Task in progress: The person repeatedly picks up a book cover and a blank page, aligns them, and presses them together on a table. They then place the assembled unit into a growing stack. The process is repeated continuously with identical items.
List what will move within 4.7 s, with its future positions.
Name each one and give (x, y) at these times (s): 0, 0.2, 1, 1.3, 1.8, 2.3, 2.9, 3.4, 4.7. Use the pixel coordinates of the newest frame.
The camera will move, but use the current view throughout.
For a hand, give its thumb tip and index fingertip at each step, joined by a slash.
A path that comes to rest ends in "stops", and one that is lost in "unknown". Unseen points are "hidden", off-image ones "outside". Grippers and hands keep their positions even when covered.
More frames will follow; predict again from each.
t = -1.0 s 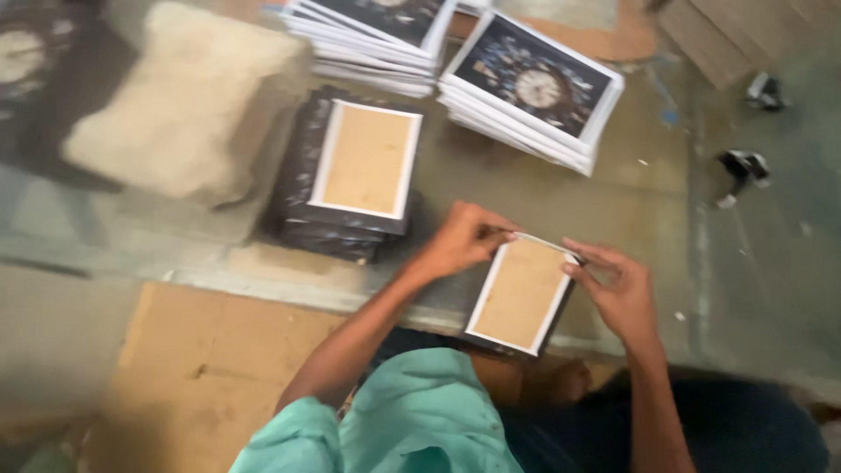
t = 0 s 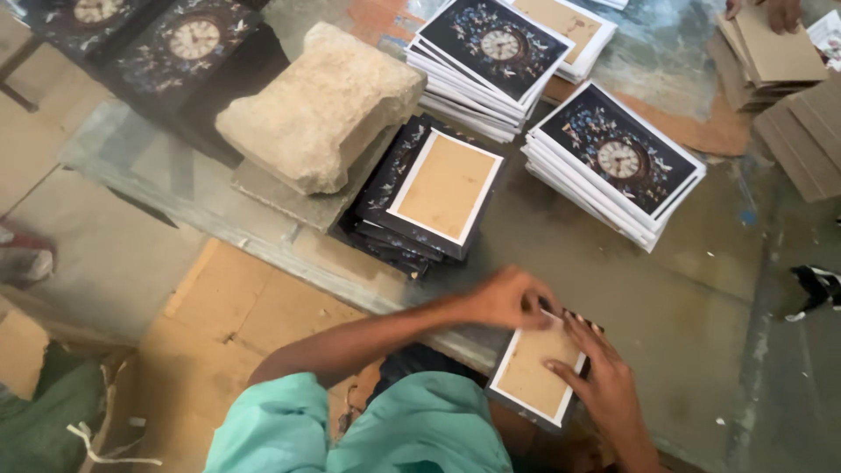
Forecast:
black clock-print book cover with cardboard backing: (543, 368) (550, 378) (550, 389) (551, 387) (547, 385) (530, 182) (424, 174) (433, 186) (448, 201)
left hand: (549, 325)/(557, 311) (617, 254)/(623, 231) (649, 357)/(692, 355) (636, 285)/(675, 257) (593, 321)/(573, 307) (544, 286)/(542, 236) (515, 174)/(511, 138) (508, 173)/(509, 146) (509, 173)/(499, 162)
right hand: (548, 365)/(570, 319) (552, 370)/(572, 334) (552, 369)/(674, 351) (553, 378)/(672, 359) (524, 421)/(604, 349) (649, 374)/(760, 379) (627, 352)/(719, 341) (595, 352)/(661, 316) (459, 258)/(499, 215)

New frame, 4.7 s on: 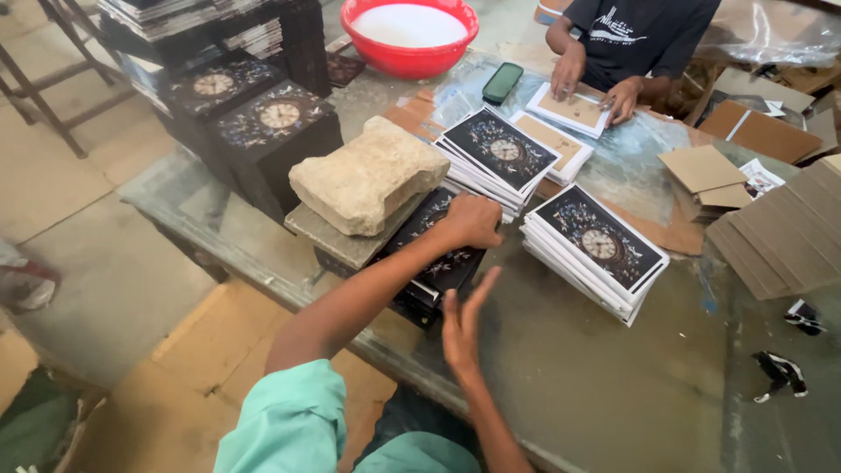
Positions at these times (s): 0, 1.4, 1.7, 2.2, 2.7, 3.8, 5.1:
white-edged clock-print book cover with cardboard backing: (598, 238) (622, 239) (617, 244) (647, 234) (670, 362) (567, 399) (579, 381)
left hand: (495, 237)/(487, 228) (615, 305)/(621, 290) (608, 304)/(612, 295) (668, 265)/(667, 258) (651, 263)/(657, 267) (555, 367)/(579, 353) (544, 377)/(559, 360)
right hand: (449, 295)/(485, 267) (569, 412)/(578, 387) (567, 413)/(575, 389) (603, 394)/(629, 364) (692, 425)/(679, 379) (599, 389)/(604, 372) (570, 408)/(636, 383)

